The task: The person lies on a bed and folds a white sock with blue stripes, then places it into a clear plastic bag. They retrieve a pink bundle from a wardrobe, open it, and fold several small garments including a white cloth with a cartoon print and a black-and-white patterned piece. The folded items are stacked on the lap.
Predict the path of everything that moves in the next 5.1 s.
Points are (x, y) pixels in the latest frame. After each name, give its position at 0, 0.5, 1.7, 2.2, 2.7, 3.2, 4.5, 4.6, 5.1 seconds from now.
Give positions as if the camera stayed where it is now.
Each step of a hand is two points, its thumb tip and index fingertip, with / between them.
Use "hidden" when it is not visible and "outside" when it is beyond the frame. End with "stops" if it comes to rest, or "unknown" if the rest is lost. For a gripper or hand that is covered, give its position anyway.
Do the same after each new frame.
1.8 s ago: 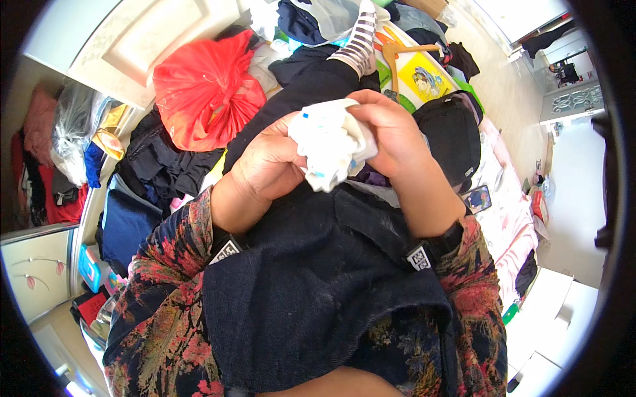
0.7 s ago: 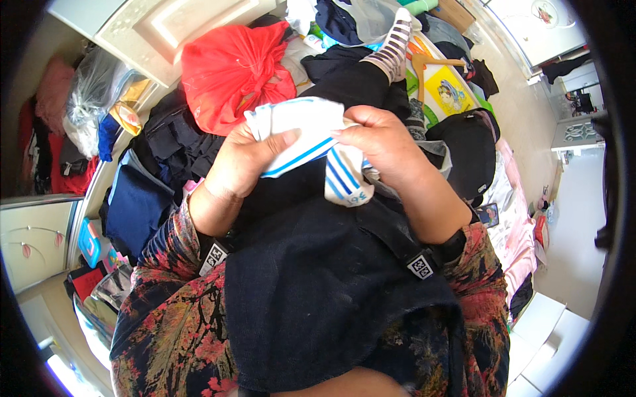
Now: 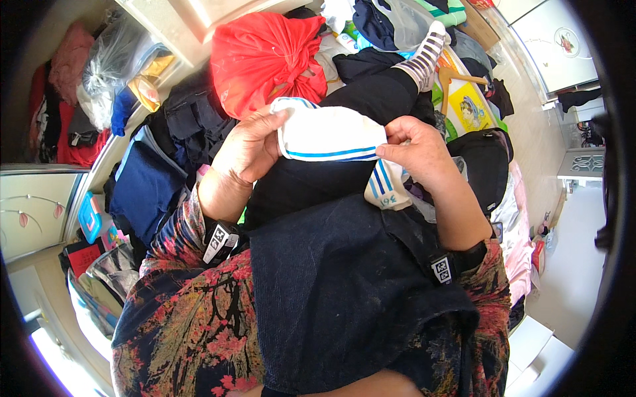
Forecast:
white sock-like band with blue stripes: (328, 133) (331, 138) (381, 140) (333, 142) (325, 146) (343, 118) (317, 148) (317, 146) (323, 142)
white sock-like band with blue stripes and logo: (387, 186) (380, 190) (455, 212) (415, 184) (396, 169) (397, 143) (364, 168) (365, 167) (373, 165)
left hand: (283, 107)/(302, 106) (306, 133)/(318, 115) (301, 146)/(321, 97) (293, 164)/(292, 102) (283, 180)/(274, 114) (277, 156)/(290, 117) (322, 104)/(319, 99) (319, 98)/(315, 94) (314, 89)/(315, 91)
right hand: (378, 151)/(383, 139) (371, 152)/(364, 141) (445, 175)/(436, 123) (408, 146)/(408, 102) (388, 132)/(393, 129) (396, 115)/(402, 94) (350, 124)/(352, 130) (354, 123)/(355, 129) (364, 116)/(363, 126)

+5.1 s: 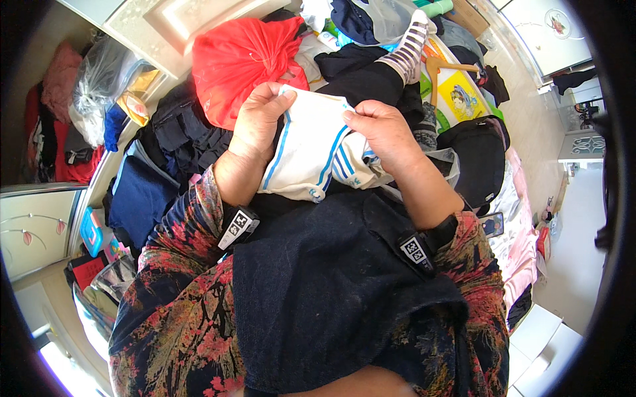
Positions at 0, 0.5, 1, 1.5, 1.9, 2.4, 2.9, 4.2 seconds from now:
white sock-like band with blue stripes: (304, 144) (303, 145) (336, 113) stops
white sock-like band with blue stripes and logo: (358, 164) (365, 147) (363, 101) (339, 95) (414, 105) (406, 113) (413, 119) (428, 131)
left hand: (292, 92)/(293, 94) (298, 89)/(301, 80) (350, 123)/(359, 79) (265, 69)/(278, 65) (331, 70)/(331, 48) (376, 110)/(386, 91) (405, 104)/(412, 96) (441, 156)/(446, 156)
right hand: (345, 114)/(345, 125) (366, 99)/(363, 107) (391, 81)/(380, 75) (398, 111)/(399, 113) (411, 92)/(406, 94) (430, 105)/(420, 99) (434, 132)/(430, 116) (385, 121)/(386, 112)

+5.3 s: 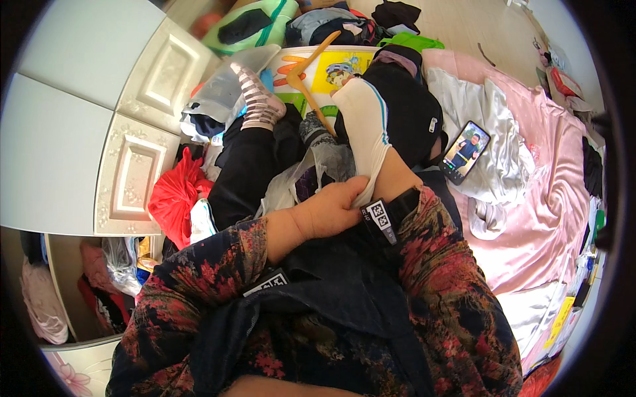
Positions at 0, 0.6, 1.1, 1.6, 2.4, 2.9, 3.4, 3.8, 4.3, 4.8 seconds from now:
white sock-like band with blue stripes and logo: (365, 129) (358, 138) (352, 139) (363, 129) (353, 148) (388, 138) (387, 147) (381, 166) (376, 169) (379, 162)
left hand: (369, 211)/(371, 194) (319, 132)/(319, 127) (313, 142)/(320, 137) (369, 165)/(363, 137) (361, 180)/(369, 178) (371, 171)/(370, 148) (363, 181)/(369, 168) (348, 145)/(356, 136) (337, 150)/(346, 146) (344, 155)/(340, 147)
right hand: (333, 93)/(336, 84) (343, 71)/(291, 85) (304, 120)/(294, 95) (327, 109)/(343, 82) (322, 120)/(330, 96) (360, 80)/(353, 83) (365, 75)/(354, 80) (347, 70)/(306, 81) (315, 87)/(295, 94) (326, 86)/(325, 92)

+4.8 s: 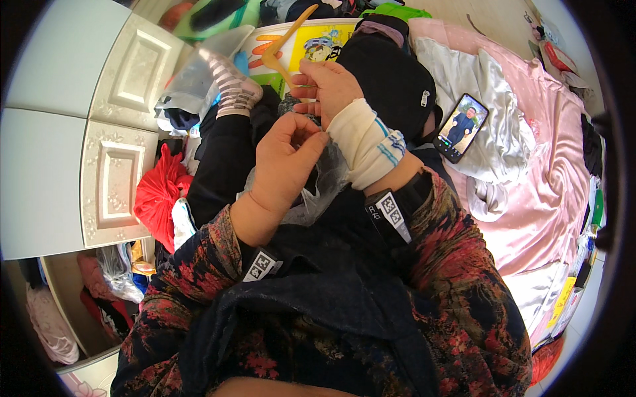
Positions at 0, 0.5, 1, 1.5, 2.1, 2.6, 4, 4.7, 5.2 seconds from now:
white sock-like band with blue stripes and logo: (366, 144) (362, 144) (351, 140) (359, 138) (372, 145) (367, 142) (172, 198) (177, 226) (159, 223)
left hand: (325, 139)/(320, 130) (330, 139)/(323, 134) (310, 124)/(308, 126) (328, 142)/(318, 128) (340, 149)/(355, 131) (325, 131)/(327, 123) (132, 195)/(127, 174) (153, 236)/(139, 214) (144, 224)/(126, 202)
right hand: (301, 63)/(300, 69) (298, 76)/(305, 78) (288, 100)/(302, 90) (300, 84)/(316, 76) (308, 78)/(304, 84) (296, 83)/(297, 87) (220, 183)/(209, 157) (190, 211)/(204, 192) (220, 158)/(218, 154)

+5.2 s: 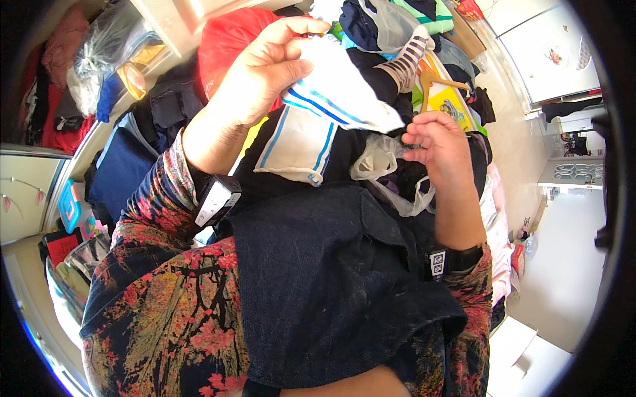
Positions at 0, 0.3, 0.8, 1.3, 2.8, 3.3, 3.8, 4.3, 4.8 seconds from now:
white sock-like band with blue stripes: (297, 144) (297, 144) (297, 144) (304, 133) (299, 148) (312, 141) (363, 109) (378, 157) (397, 162)
white sock-like band with blue stripes and logo: (338, 91) (338, 89) (353, 82) (387, 55) (317, 106) (322, 101) (388, 81) (400, 140) (418, 157)
left hand: (312, 65)/(327, 27) (319, 70)/(335, 33) (301, 64)/(312, 35) (262, 164)/(262, 124) (298, 168)/(307, 148) (297, 132)/(298, 118) (362, 76)/(366, 72) (394, 106)/(398, 106) (409, 125)/(413, 125)
right hand: (419, 125)/(415, 117) (392, 116)/(389, 120) (431, 97)/(416, 83) (449, 74)/(436, 58) (305, 175)/(316, 147) (321, 147)/(323, 136) (391, 94)/(377, 81) (400, 151)/(374, 139) (415, 165)/(400, 144)

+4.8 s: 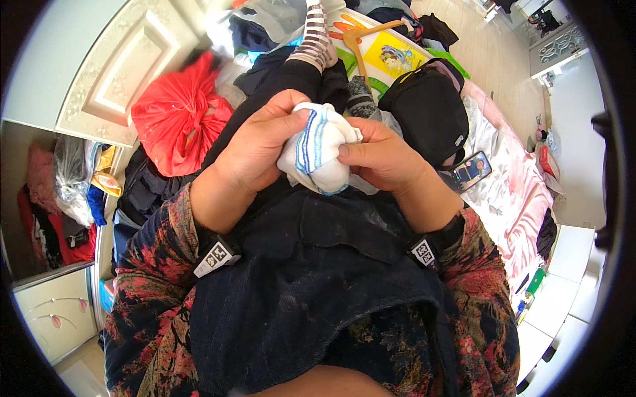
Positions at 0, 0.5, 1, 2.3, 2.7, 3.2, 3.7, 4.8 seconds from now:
white sock-like band with blue stripes: (318, 151) (336, 145) (353, 138) hidden hidden hidden hidden hidden
white sock-like band with blue stripes and logo: (336, 134) (355, 128) (367, 122) hidden hidden hidden hidden hidden
clear plastic bag of clothes: (373, 181) (373, 181) (349, 171) (346, 146) (346, 139) (354, 139) (343, 149) (341, 137)
left hand: (306, 109)/(313, 106) (333, 94)/(339, 96) (312, 158)/(309, 153) (308, 147)/(328, 131) (294, 142)/(311, 132) (306, 173)/(318, 173) (309, 153)/(306, 149) (321, 147)/(330, 150)
right hand: (332, 147)/(313, 131) (354, 137)/(338, 131) (370, 141)/(357, 128) (366, 160)/(373, 154) (346, 175)/(322, 136) (322, 189)/(309, 166) (347, 167)/(351, 160) (349, 187)/(328, 131)

